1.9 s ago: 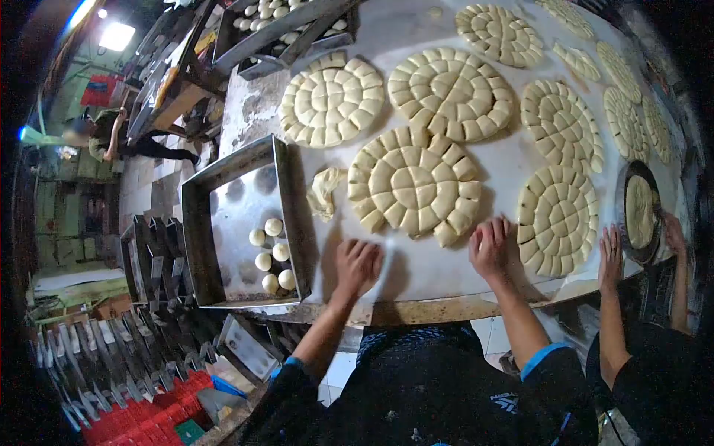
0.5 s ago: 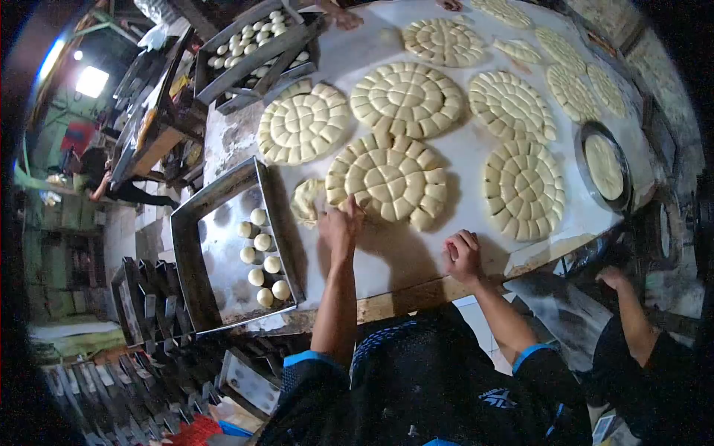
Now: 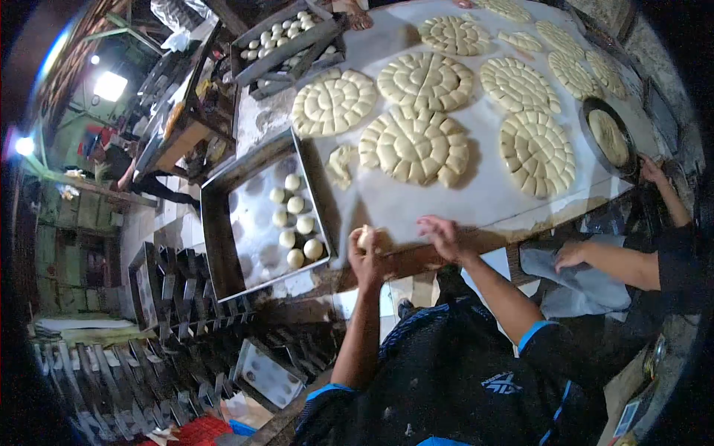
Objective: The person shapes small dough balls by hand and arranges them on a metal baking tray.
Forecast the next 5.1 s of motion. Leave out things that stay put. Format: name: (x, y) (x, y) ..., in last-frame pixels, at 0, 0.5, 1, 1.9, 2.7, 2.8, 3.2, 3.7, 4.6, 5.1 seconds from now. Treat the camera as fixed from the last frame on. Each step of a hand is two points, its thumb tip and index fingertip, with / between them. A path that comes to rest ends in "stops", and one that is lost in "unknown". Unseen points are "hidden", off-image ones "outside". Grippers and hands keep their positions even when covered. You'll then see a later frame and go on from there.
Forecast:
small dough ball: (368, 234) (496, 209) hidden hidden hidden hidden hidden hidden hidden hidden
left hand: (370, 230)/(363, 230) (386, 240)/(386, 236) (416, 237)/(418, 227) (384, 244)/(388, 230) (341, 150)/(349, 160) (355, 150)/(358, 160) (392, 161)/(386, 164) (389, 252)/(388, 239) (419, 204)/(413, 195) (414, 208)/(413, 199)
right hand: (428, 222)/(423, 219) (497, 202)/(499, 201) (480, 220)/(477, 210) (410, 196)/(413, 192) (344, 150)/(352, 147) (367, 145)/(374, 138) (397, 171)/(404, 160) (391, 242)/(398, 247) (457, 197)/(463, 193) (471, 191)/(473, 188)

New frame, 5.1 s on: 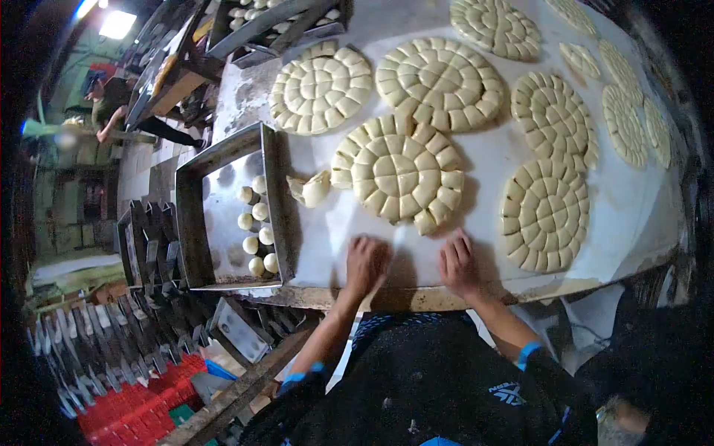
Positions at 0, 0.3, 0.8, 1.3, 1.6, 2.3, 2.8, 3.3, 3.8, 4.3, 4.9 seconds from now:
small dough ball: hidden hidden (394, 212) (259, 162) stops
small dough ball: hidden hidden hidden hidden hidden (381, 295) hidden hidden hidden hidden (239, 156)
small dough ball: hidden hidden hidden hidden hidden (405, 270) (429, 263) (452, 255) (476, 246) (359, 207) (241, 171)
left hand: (377, 251)/(377, 242) (349, 228)/(350, 221) (242, 166)/(235, 152) (210, 217)/(203, 207) (389, 255)/(392, 243) (375, 302)/(381, 303) (334, 284)/(334, 278) (375, 275)/(371, 267) (352, 260)/(352, 254) (303, 271)/(311, 253) (223, 206)/(205, 190)
right hand: (446, 249)/(450, 245) (451, 227)/(455, 223) (359, 211)/(365, 201) (276, 202)/(275, 200) (455, 224)/(459, 225) (400, 297)/(403, 286) (470, 279)/(472, 274) (447, 274)/(449, 267) (466, 242)/(469, 239) (458, 250)/(459, 249) (227, 176)/(225, 169)

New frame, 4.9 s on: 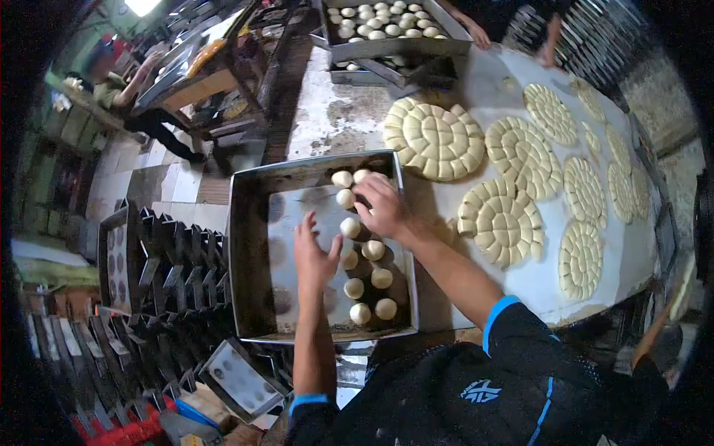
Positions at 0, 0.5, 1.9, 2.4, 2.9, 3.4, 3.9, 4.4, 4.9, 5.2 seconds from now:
irregular lump of spare dough: (448, 229) (448, 229) (448, 229) (448, 229) (448, 229) (435, 205) (451, 247) (519, 270) (448, 207) (442, 211)
left hand: (346, 237)/(320, 211) (484, 213)/(462, 209) (490, 278)/(487, 268) (488, 270)/(487, 267) (485, 266)/(487, 258) (440, 335)/(455, 320) (435, 263)/(434, 238) (527, 286)/(526, 276) (480, 231)/(469, 212) (535, 320)/(523, 322)
right hand: (364, 201)/(364, 192) (528, 302)/(531, 301) (543, 286)/(549, 283) (536, 277)/(539, 274) (535, 268)/(539, 265) (424, 224)/(425, 215) (443, 263)/(446, 258) (535, 279)/(536, 277) (552, 281)/(557, 279) (528, 320)/(533, 315)

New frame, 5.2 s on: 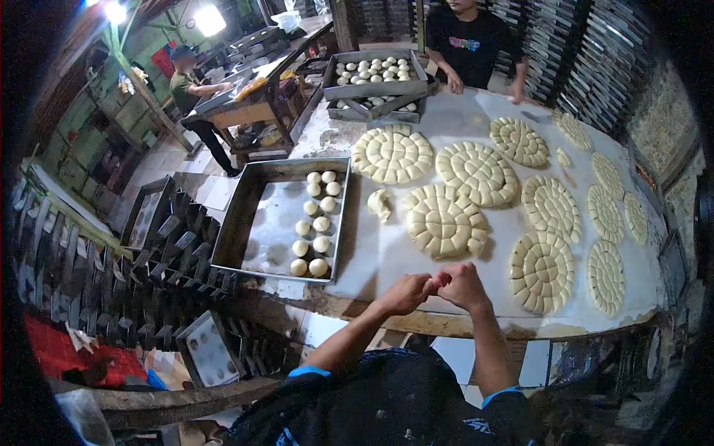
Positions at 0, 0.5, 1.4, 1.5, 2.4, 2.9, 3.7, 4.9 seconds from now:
small dough ball: hidden hidden hidden hidden (470, 280) (319, 246) (284, 246) (284, 246)
small dough ball: hidden hidden hidden hidden hidden hidden (481, 234) (481, 296)
left hand: (437, 282)/(431, 291) (369, 313)/(371, 304) (411, 251)/(404, 246) (429, 265)/(424, 258) (405, 267)/(408, 261) (275, 260)/(266, 239) (405, 262)/(405, 256) (387, 274)/(381, 267)
right hand: (432, 284)/(440, 282) (371, 308)/(379, 306) (449, 278)/(460, 273) (435, 292)/(443, 288) (460, 271)/(462, 271) (302, 240)/(303, 224) (471, 233)/(480, 236) (482, 287)/(485, 285)

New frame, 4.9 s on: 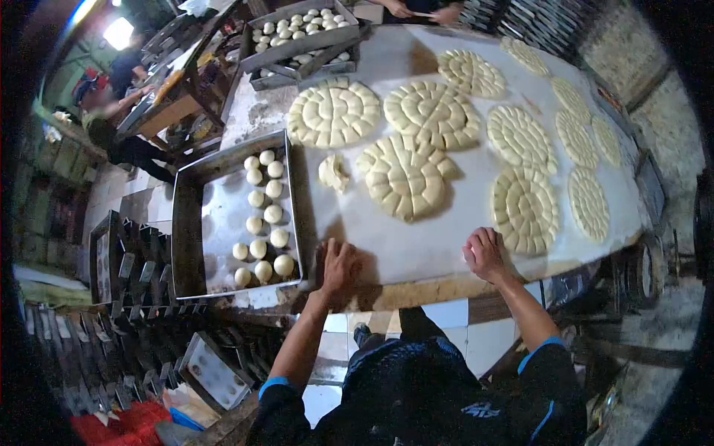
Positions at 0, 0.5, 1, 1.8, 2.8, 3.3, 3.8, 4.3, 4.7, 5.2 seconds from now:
small dough ball: (470, 253) hidden hidden (239, 200) stops
small dough ball: hidden hidden hidden hidden hidden (350, 280) (471, 257) hidden hidden hidden
left hand: (360, 254)/(351, 248) (370, 247)/(369, 240) (360, 225)/(357, 220) (242, 230)/(227, 211) (392, 189)/(364, 186) (354, 286)/(344, 276) (359, 275)/(356, 271) (393, 269)/(393, 259) (394, 256)/(395, 249) (379, 270)/(385, 251)
right hand: (468, 243)/(471, 240) (463, 227)/(466, 222) (456, 206)/(458, 204) (221, 210)/(221, 195) (470, 242)/(473, 242) (391, 291)/(390, 292) (471, 255)/(474, 254) (450, 265)/(452, 259) (447, 247)/(448, 243) (447, 238)/(450, 236)

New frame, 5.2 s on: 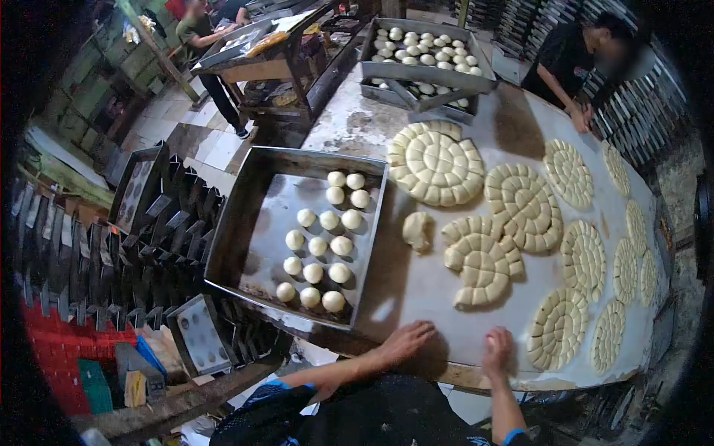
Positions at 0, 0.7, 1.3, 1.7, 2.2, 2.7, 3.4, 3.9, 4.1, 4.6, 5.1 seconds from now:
small dough ball: hidden hidden hidden hidden (410, 336) hidden hidden hidden hidden (261, 283) (282, 301)
small dough ball: hidden hidden hidden hidden (428, 333) (492, 363) hidden hidden hidden (253, 266) (293, 275)
left hand: (420, 340)/(434, 326) (313, 201)/(286, 169) (465, 226)/(454, 213) (438, 223)/(424, 214) (413, 330)/(412, 322) (404, 310)/(402, 302) (448, 309)/(448, 304) (438, 322)/(444, 314) (388, 348)/(397, 332) (267, 286)/(256, 258) (447, 267)/(443, 252)
right hand: (490, 335)/(493, 334) (303, 183)/(305, 167) (494, 334)/(496, 334) (502, 345)/(504, 346) (421, 336)/(433, 330) (495, 351)/(501, 349) (480, 328)/(484, 323) (491, 320)/(494, 319) (494, 338)/(495, 339) (260, 275)/(260, 260) (489, 336)/(492, 338)

